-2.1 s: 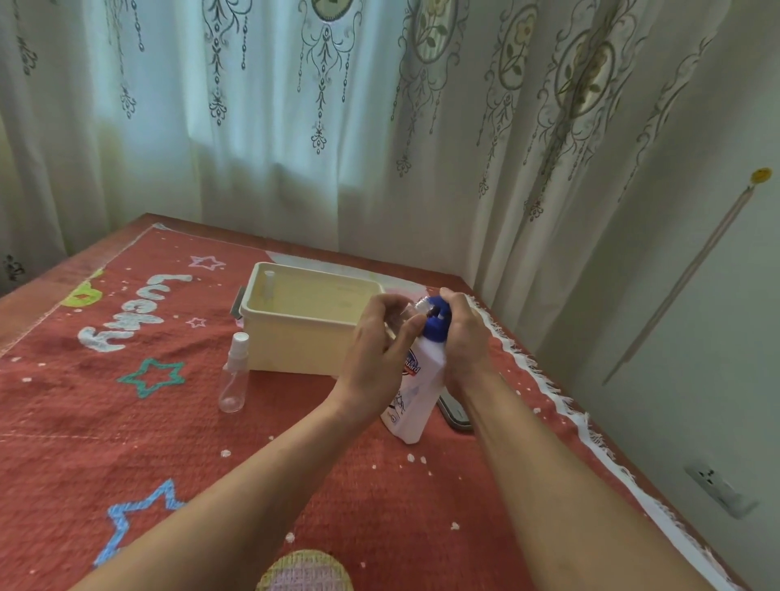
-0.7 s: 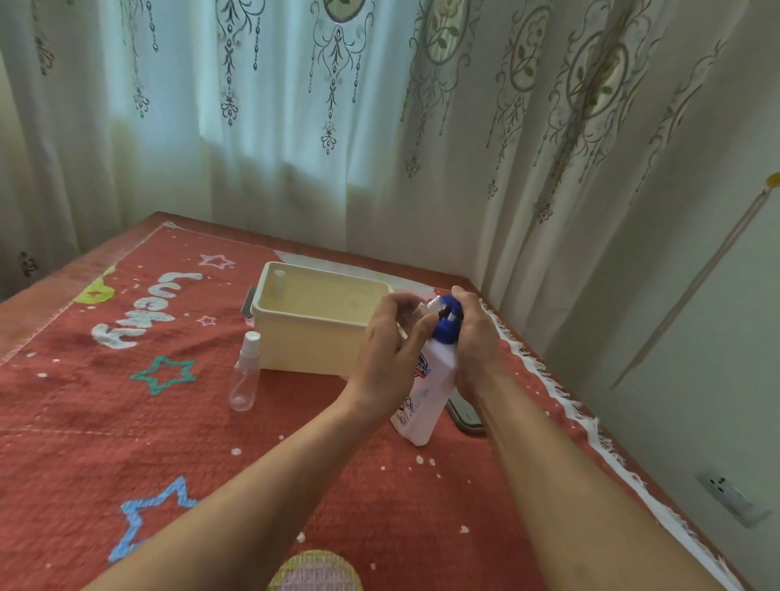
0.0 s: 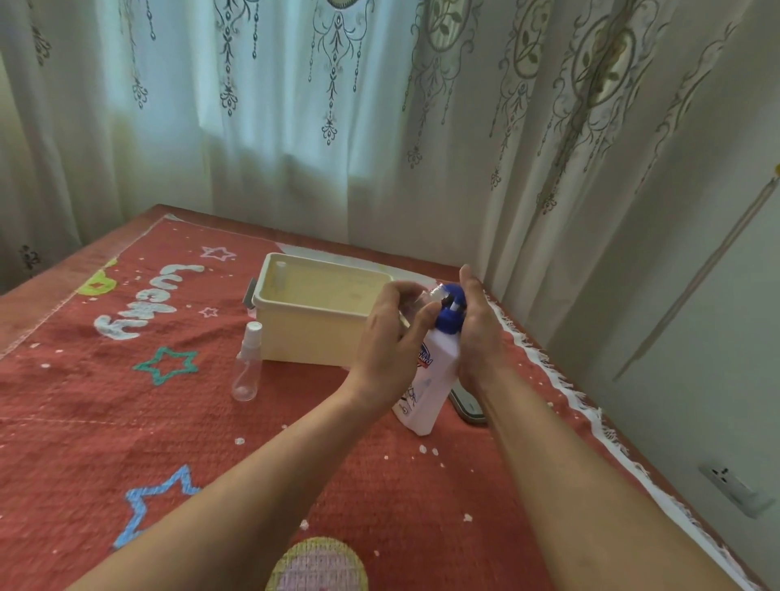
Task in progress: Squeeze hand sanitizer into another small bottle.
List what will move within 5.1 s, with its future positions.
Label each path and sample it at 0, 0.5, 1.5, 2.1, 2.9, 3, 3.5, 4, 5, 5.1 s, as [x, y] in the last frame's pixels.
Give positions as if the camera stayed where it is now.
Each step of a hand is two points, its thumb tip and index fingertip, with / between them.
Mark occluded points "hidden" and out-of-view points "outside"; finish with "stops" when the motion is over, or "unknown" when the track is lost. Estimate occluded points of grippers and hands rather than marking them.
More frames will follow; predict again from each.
right hand: [455, 268]/[428, 298] [453, 281]/[436, 298] [459, 271]/[435, 299] [457, 279]/[441, 298] [460, 275]/[442, 286] [460, 273]/[443, 282] [466, 284]/[445, 291] [472, 269]/[442, 289] [463, 273]/[441, 291] [461, 283]/[444, 293]

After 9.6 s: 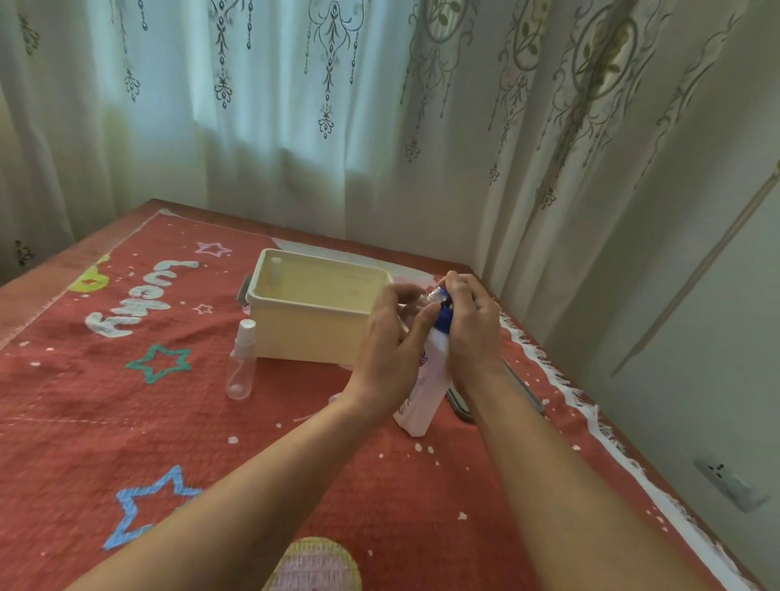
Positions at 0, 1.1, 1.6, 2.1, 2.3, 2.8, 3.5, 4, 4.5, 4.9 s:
right hand: [450, 273]/[433, 291] [449, 280]/[437, 290] [448, 283]/[437, 292] [444, 282]/[437, 294] [447, 264]/[433, 287] [462, 261]/[436, 276] [448, 276]/[437, 290] stops

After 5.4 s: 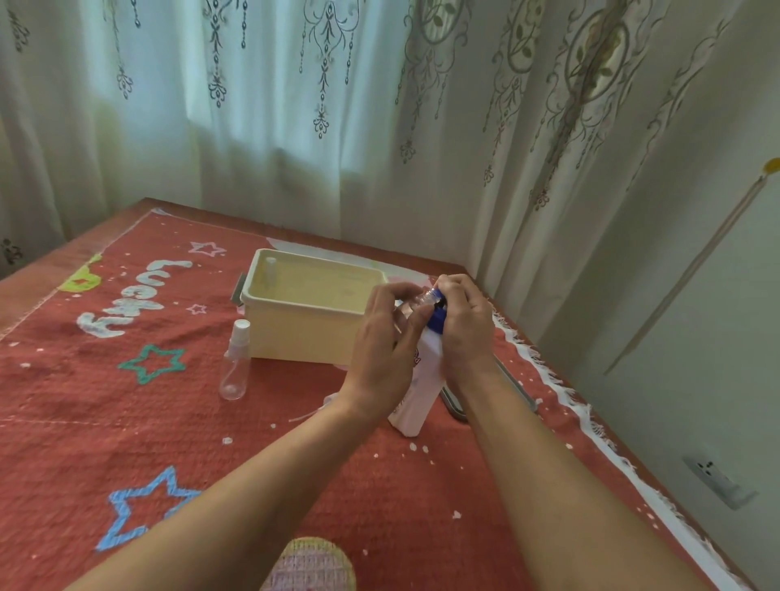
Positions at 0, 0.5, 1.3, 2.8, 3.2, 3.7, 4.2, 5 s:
right hand: [442, 279]/[433, 292] [446, 267]/[429, 288] [450, 266]/[431, 288] [441, 280]/[433, 297] [442, 276]/[432, 292] [442, 282]/[434, 295] [440, 282]/[433, 297] [444, 262]/[425, 290]

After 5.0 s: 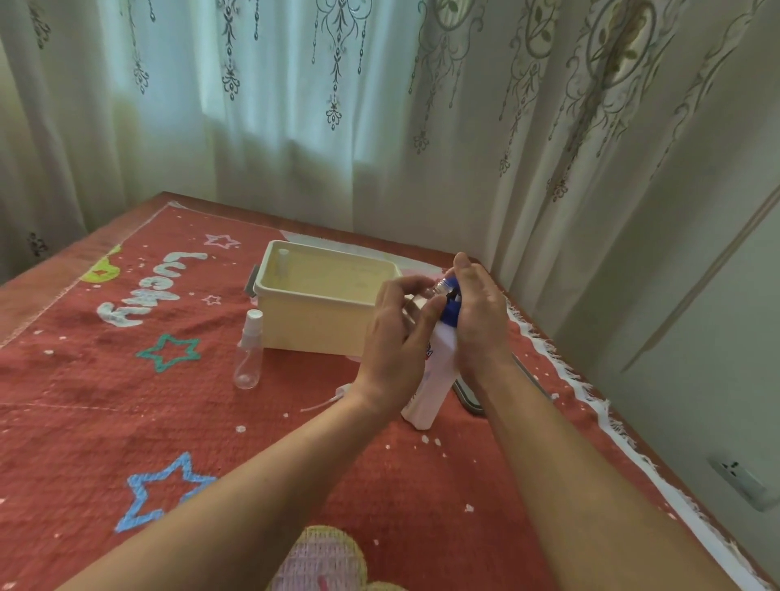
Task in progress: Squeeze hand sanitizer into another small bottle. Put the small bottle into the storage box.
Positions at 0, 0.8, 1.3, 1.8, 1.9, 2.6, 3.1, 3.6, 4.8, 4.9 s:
small clear plastic bottle: [423, 301] [425, 303] [424, 311] [422, 314] [422, 313] [424, 313] [423, 310] [400, 324] [301, 370] [301, 372]
white sanitizer bottle with blue pump: [436, 364] [438, 365] [439, 367] [439, 368] [439, 366] [440, 364] [442, 364] [445, 362] [451, 356] [451, 356]
left hand: [439, 294]/[433, 281] [441, 294]/[435, 284] [445, 306]/[428, 292] [443, 310]/[426, 299] [444, 310]/[426, 297] [445, 305]/[437, 294] [444, 303]/[434, 292] [425, 323]/[416, 304] [328, 371]/[317, 352] [327, 376]/[316, 357]
right hand: [458, 251]/[438, 281] [456, 274]/[446, 283] [455, 275]/[444, 283] [452, 279]/[441, 287] [452, 277]/[442, 288] [463, 260]/[440, 274] [486, 261]/[460, 266] [490, 250]/[478, 246] [340, 386]/[339, 376] [341, 386]/[345, 376]

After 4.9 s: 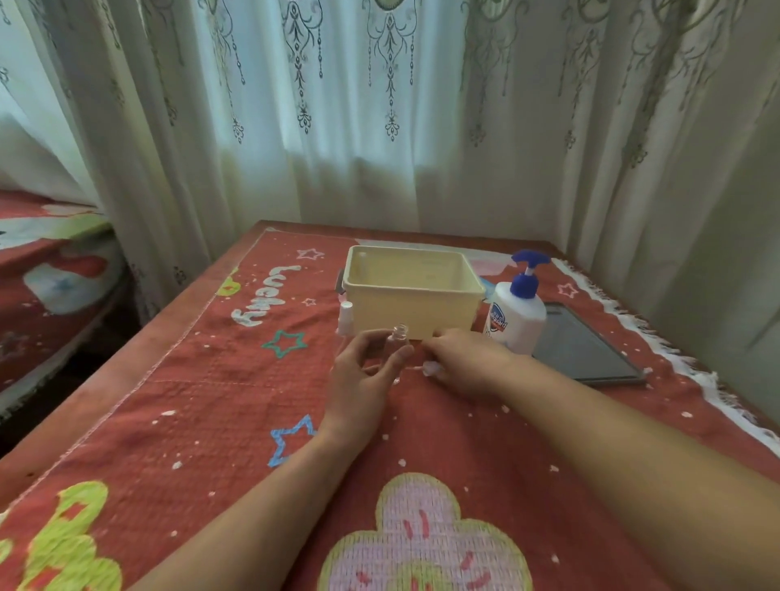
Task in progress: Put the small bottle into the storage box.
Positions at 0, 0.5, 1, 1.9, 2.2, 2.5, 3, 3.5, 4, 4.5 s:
small clear plastic bottle: [389, 349] [389, 356] [397, 361] [398, 362] [395, 361] [396, 362] [396, 363] [393, 363] [405, 366] [404, 362]
white spray cap with tube: [431, 368] [446, 294] [470, 294] [429, 340] [429, 345] [431, 347] [429, 348] [428, 345] [435, 348] [437, 343]
left hand: [410, 350]/[400, 335] [411, 354]/[404, 341] [421, 359]/[415, 348] [420, 364]/[417, 345] [416, 365]/[415, 344] [420, 366]/[421, 343] [420, 366]/[418, 341] [418, 364]/[414, 342] [425, 369]/[425, 347] [424, 365]/[422, 345]
right hand: [423, 363]/[426, 356] [436, 291]/[431, 297] [464, 284]/[460, 308] [418, 338]/[419, 329] [422, 346]/[419, 335] [417, 340]/[429, 346] [430, 320]/[436, 353] [411, 346]/[419, 349] [419, 335]/[427, 344] [420, 340]/[426, 349]

